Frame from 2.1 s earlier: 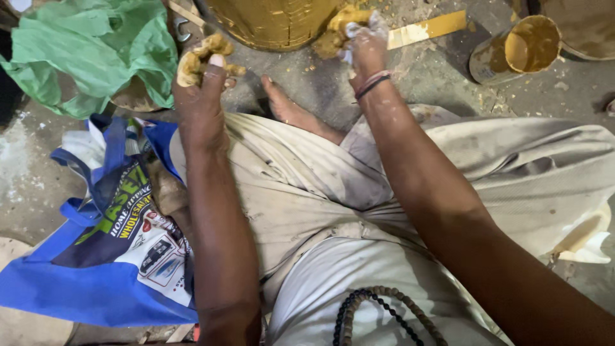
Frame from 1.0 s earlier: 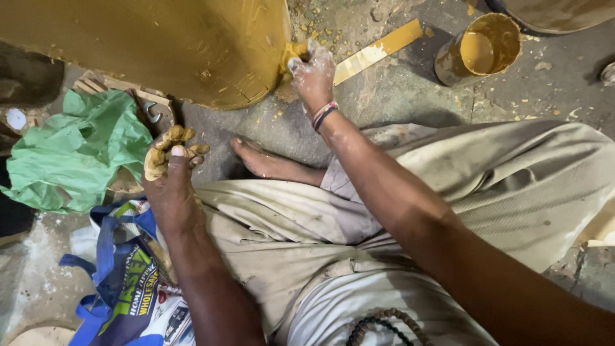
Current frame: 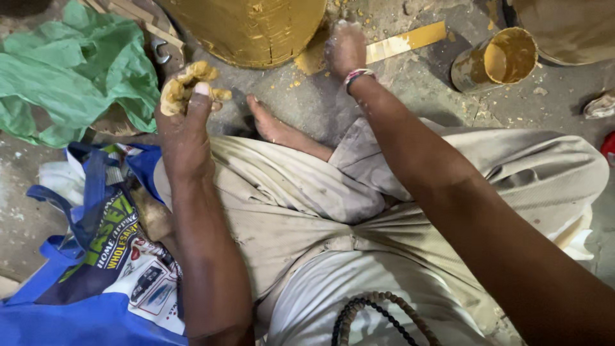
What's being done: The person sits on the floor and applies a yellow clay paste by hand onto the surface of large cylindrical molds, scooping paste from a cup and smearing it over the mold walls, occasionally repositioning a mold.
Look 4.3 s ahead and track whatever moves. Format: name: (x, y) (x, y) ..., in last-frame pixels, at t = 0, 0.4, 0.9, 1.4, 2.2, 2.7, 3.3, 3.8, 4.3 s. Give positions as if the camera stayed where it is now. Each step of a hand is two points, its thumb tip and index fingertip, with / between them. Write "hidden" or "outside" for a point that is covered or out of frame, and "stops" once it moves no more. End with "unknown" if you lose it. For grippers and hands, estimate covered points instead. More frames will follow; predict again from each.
yellow paste-soaked rag: (336, 28) (316, 45) (301, 60) (338, 38) (318, 20) outside (317, 12) (324, 1) outside
right hand: (333, 26)/(330, 37) (317, 52)/(315, 45) (309, 53)/(310, 57) (338, 40)/(333, 29) (317, 24)/(332, 7) outside (319, 14)/outside outside (308, 1)/outside

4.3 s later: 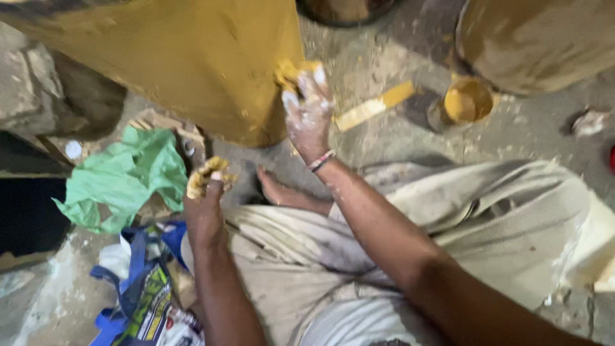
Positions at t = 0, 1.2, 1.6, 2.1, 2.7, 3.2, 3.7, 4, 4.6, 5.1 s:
yellow paste-soaked rag: (292, 74) outside (307, 15) outside (261, 23) outside (271, 29) (277, 68) (282, 64) (293, 135)
left hand: (218, 176)/(213, 163) (224, 170)/(221, 156) (223, 172)/(219, 158) (226, 172)/(221, 157) (227, 167)/(223, 154) (227, 170)/(221, 155) (230, 170)/(226, 156) (229, 172)/(225, 158) stops
right hand: (292, 95)/(299, 79) (315, 11)/outside (311, 33)/(327, 2) (308, 33)/(326, 5) (269, 63)/(264, 35) (313, 24)/outside (280, 63)/(288, 47) (279, 101)/(283, 73) (290, 83)/(278, 68) (289, 130)/(288, 122)

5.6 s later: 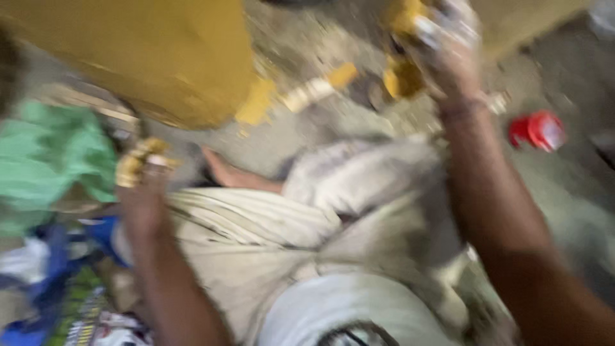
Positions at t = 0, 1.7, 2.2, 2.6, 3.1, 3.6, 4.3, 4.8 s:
large yellow-coated cylindrical mold with black rim: (154, 53) hidden hidden hidden outside (106, 3) (146, 23) (136, 26)
yellow paste-soaked rag: (406, 19) (446, 58) (456, 47) (449, 44) (448, 65) (452, 70) (464, 63) (399, 74)
right hand: (406, 32)/(415, 20) (474, 59)/(481, 43) (471, 51)/(477, 37) (453, 57)/(457, 43) (448, 74)/(450, 61) (451, 73)/(455, 63) (463, 65)/(468, 53) (411, 73)/(401, 60)

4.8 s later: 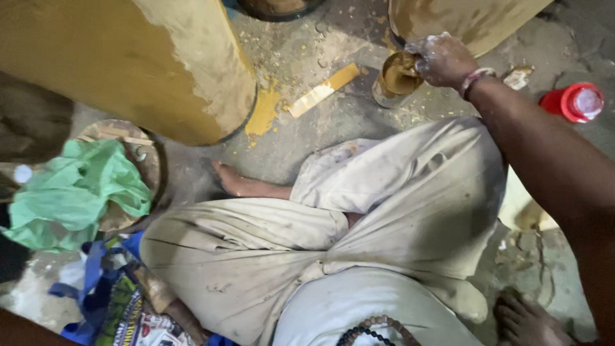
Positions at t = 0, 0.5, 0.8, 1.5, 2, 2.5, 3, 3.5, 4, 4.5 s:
large yellow-coated cylindrical mold with black rim: (149, 62) (84, 38) stops
yellow paste-soaked rag: (407, 65) (398, 77) (401, 75) (410, 61) (421, 54) (425, 56) (419, 61) outside outside outside
left hand: (82, 216)/(61, 206) (188, 184)/(168, 159) (206, 191)/(191, 161) (174, 178)/(154, 155) (150, 183)/(132, 166) (169, 174)/(153, 155) (165, 172)/(150, 155) (164, 169)/(148, 153) (166, 169)/(154, 151) (170, 170)/(157, 153)
right hand: (420, 62)/(409, 50) (412, 76)/(413, 74) (412, 75)/(400, 71) (422, 59)/(426, 44) (427, 53)/(428, 49) (427, 56)/(426, 50) (427, 60)/(428, 53) outside outside outside

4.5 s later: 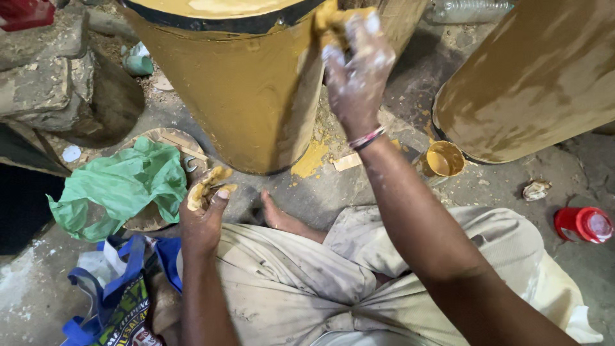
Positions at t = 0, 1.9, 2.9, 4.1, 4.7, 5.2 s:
yellow paste-soaked rag: (336, 23) hidden (284, 82) (327, 65) (342, 31) (306, 98)
left hand: (226, 191)/(218, 173) (227, 193)/(218, 176) (230, 191)/(223, 173) (232, 193)/(226, 175) (235, 193)/(229, 175) (241, 195)/(234, 177)
right hand: (331, 48)/(341, 21) (334, 34)/(346, 17) (283, 101)/(280, 81) (327, 71)/(335, 58) (345, 44)/(369, 22) (306, 116)/(299, 96)

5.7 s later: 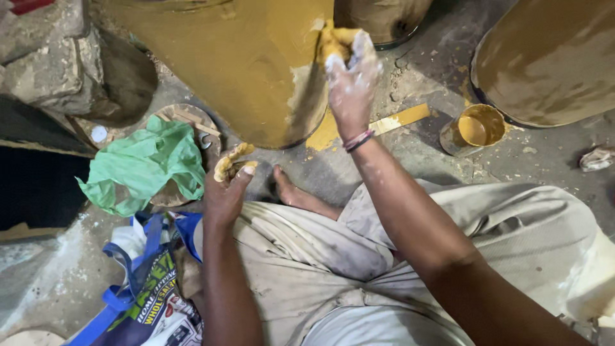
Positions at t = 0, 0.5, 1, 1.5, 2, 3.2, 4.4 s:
yellow paste-soaked rag: (336, 42) (330, 21) (330, 21) (334, 30) (319, 70) (314, 67) (329, 59)
left hand: (251, 169)/(243, 150) (249, 171)/(241, 152) (250, 175)/(243, 155) (256, 179)/(249, 157) (260, 179)/(253, 156) (261, 176)/(253, 152) (257, 180)/(251, 159)
right hand: (330, 55)/(351, 31) (322, 52)/(340, 28) (333, 46)/(346, 27) (337, 52)/(343, 35) (313, 81)/(318, 62) (309, 83)/(308, 66) (327, 65)/(337, 47)

